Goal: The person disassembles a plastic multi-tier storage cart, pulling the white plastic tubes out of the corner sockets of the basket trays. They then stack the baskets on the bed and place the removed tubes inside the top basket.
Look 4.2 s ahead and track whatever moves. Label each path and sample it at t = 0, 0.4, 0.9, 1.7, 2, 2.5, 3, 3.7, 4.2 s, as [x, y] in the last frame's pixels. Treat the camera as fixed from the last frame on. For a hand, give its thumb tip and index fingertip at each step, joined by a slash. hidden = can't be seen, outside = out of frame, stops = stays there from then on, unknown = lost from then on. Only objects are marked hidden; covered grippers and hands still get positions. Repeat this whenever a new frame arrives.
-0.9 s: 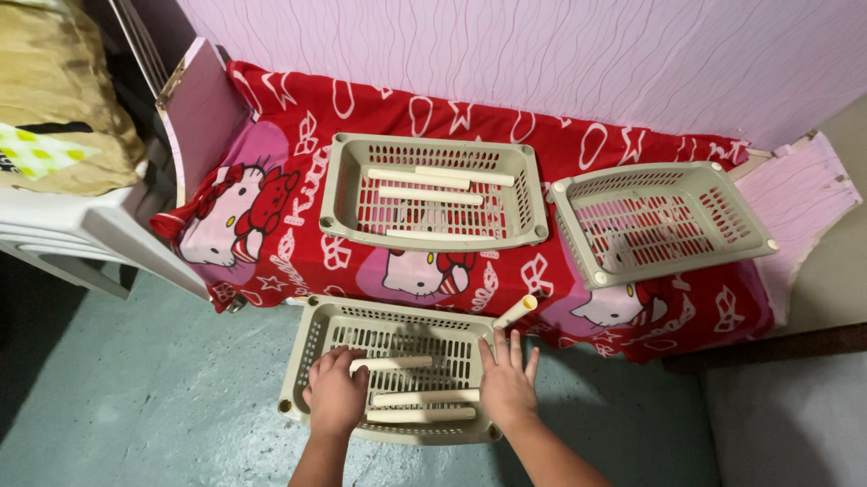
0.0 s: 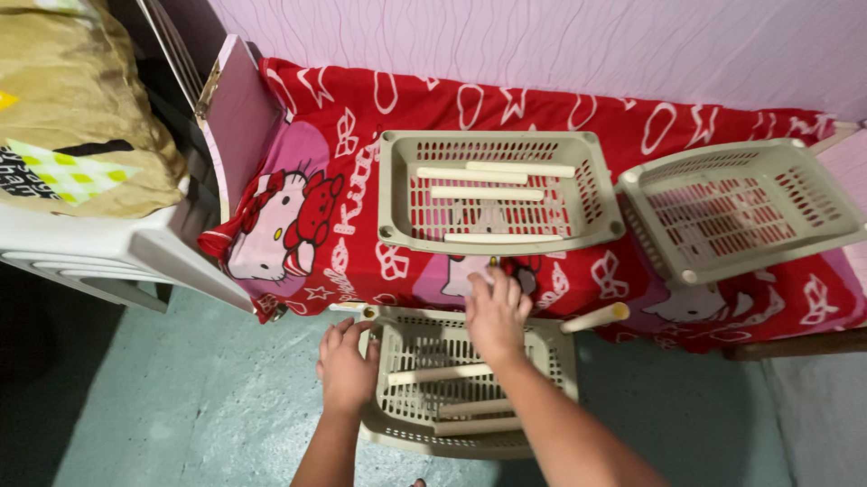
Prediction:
white plastic tube: [504, 238] [504, 238] [502, 239] [510, 239] [512, 286] [497, 353] [481, 363] [384, 353] [408, 352]
left hand: [376, 345]/[369, 324] [393, 305]/[389, 284] [392, 328]/[392, 311] [425, 329]/[425, 310] [467, 337]/[463, 314] [508, 403]/[479, 356] [477, 417]/[465, 391] [371, 390]/[363, 369] [368, 392]/[364, 376]
right hand: [469, 300]/[472, 277] [477, 239]/[477, 228] [481, 239]/[477, 230] [479, 241]/[475, 224] [486, 281]/[488, 264] [487, 318]/[499, 303] [489, 336]/[502, 330] [526, 397]/[529, 390] [507, 344]/[504, 336]

